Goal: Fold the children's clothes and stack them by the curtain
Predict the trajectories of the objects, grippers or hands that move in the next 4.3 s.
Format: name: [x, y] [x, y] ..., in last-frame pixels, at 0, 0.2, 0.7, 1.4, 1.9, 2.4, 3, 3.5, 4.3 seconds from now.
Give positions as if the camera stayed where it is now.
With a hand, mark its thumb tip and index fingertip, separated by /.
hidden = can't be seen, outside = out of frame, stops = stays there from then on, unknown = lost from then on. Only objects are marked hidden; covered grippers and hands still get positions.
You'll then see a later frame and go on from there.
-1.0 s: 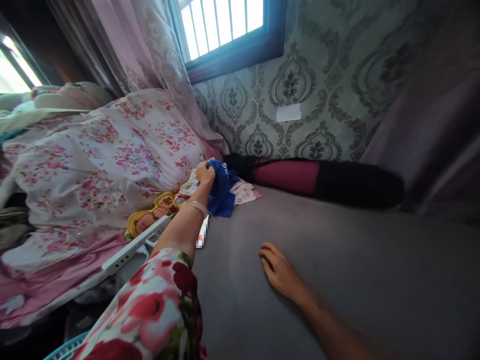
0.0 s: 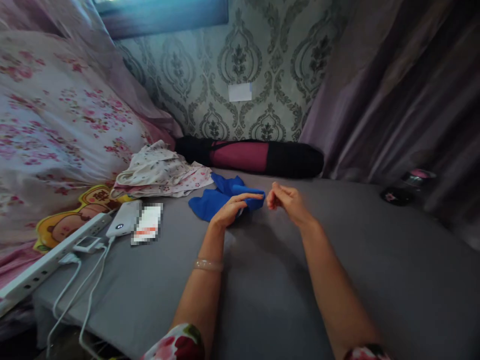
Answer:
blue Pepsi T-shirt: [221, 197] [229, 204] [231, 204] [248, 203] [248, 202] [244, 200] [257, 200] [260, 200] [267, 202]
left hand: [248, 208]/[260, 199] [255, 235]/[273, 239] [257, 237]/[273, 247] [263, 208]/[269, 202] [262, 210]/[267, 201] [264, 210]/[265, 209] [243, 195]/[240, 203] [252, 210]/[249, 200] [248, 204]/[248, 203]
right hand: [271, 186]/[268, 204] [269, 192]/[269, 197] [266, 199]/[265, 202] [302, 199]/[295, 193] [281, 204]/[278, 203] [270, 210]/[267, 205] [286, 188]/[286, 189] [289, 185]/[289, 188] [291, 184]/[293, 187]

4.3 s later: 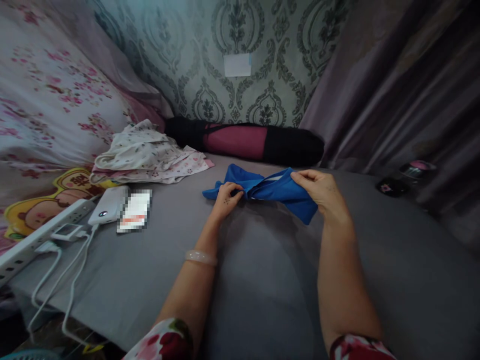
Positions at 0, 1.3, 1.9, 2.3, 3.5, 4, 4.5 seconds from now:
blue Pepsi T-shirt: [263, 190] [291, 164] [291, 169] [287, 161] [291, 214] [268, 281] [258, 272]
left hand: [242, 192]/[243, 190] [219, 67]/[218, 64] unknown
right hand: [290, 172]/[291, 175] [436, 66]/[409, 74] [399, 73]/[385, 87] [375, 88]/[363, 98] unknown

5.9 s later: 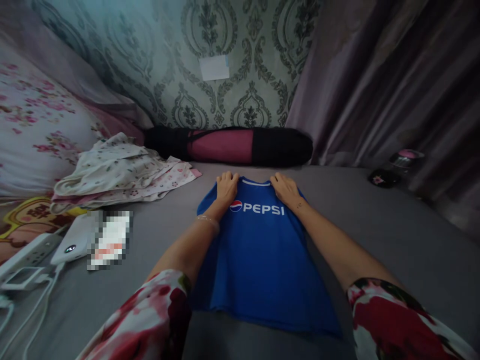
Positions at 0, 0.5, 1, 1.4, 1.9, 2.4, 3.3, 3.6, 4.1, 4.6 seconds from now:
right hand: [276, 183]/[272, 184] [288, 179]/[289, 190] [285, 194]/[285, 191] [290, 198]/[289, 207] [304, 196]/[304, 199] [313, 196]/[311, 199] [279, 194]/[278, 188] [269, 197]/[271, 188] [310, 226]/[306, 230] [310, 278]/[311, 266]

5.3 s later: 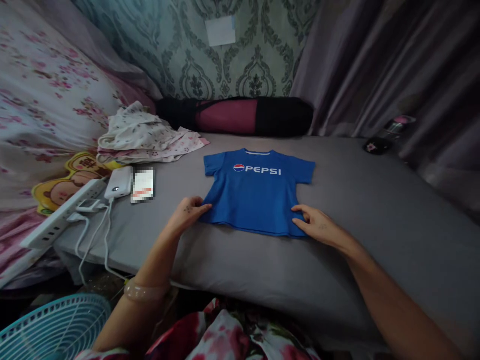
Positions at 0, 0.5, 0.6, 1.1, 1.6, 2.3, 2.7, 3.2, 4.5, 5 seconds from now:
left hand: [214, 205]/[206, 212] [210, 208]/[201, 208] [211, 199]/[204, 201] [220, 175]/[215, 178] [216, 178]/[215, 172] [248, 223]/[251, 202] [261, 199]/[260, 200] [306, 176]/[308, 175] [305, 162]/[303, 164] [279, 154]/[277, 155]
right hand: [294, 219]/[291, 212] [298, 222]/[294, 214] [298, 222]/[295, 215] [270, 183]/[275, 175] [269, 186]/[276, 177] unknown

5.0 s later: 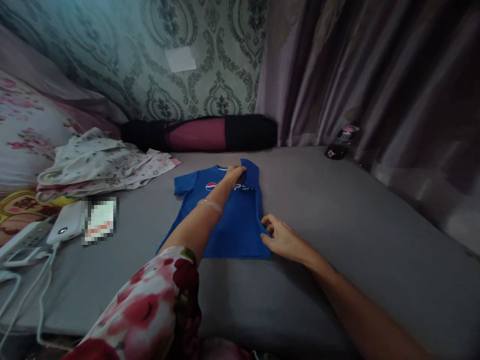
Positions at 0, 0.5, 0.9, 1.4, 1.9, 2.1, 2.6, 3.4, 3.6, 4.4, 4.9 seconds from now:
left hand: [248, 168]/[246, 170] [242, 178]/[237, 166] [240, 182]/[242, 171] [241, 181]/[240, 173] [240, 183]/[240, 172] [240, 183]/[241, 171] [241, 185]/[248, 177] [230, 182]/[235, 176] [231, 182]/[236, 177] [205, 213]/[200, 201] [202, 216]/[199, 204]
right hand: [263, 235]/[261, 226] [257, 218]/[251, 219] [246, 194]/[251, 186] [250, 176]/[254, 171] [248, 175]/[252, 167] [247, 179]/[251, 171] [258, 165]/[251, 167] [238, 175]/[247, 169] [239, 176]/[246, 169] [235, 182]/[242, 175] [245, 201]/[252, 190]

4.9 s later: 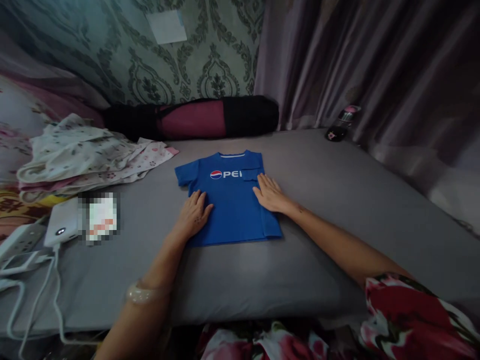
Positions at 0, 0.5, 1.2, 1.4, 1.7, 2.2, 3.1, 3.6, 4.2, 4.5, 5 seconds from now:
blue Pepsi T-shirt: [233, 198] [233, 198] [233, 198] [233, 198] [233, 198] [233, 198] [222, 203] [223, 198] [225, 199] [231, 199] [234, 199]
left hand: [211, 205]/[205, 193] [210, 208]/[205, 196] [212, 210]/[207, 198] [211, 209]/[208, 198] [199, 202]/[196, 194] [191, 205]/[188, 203] [185, 203]/[183, 217] [189, 209]/[180, 222] [190, 209]/[185, 212] [206, 208]/[199, 212] [205, 204]/[206, 204]
right hand: [254, 188]/[258, 176] [253, 197]/[257, 183] [245, 208]/[248, 206] [245, 172]/[243, 175] [238, 158]/[243, 152] [234, 158]/[240, 152] [197, 163]/[200, 160] [180, 181]/[178, 176] [207, 161]/[205, 159] [223, 165]/[224, 157] [233, 167]/[232, 160]

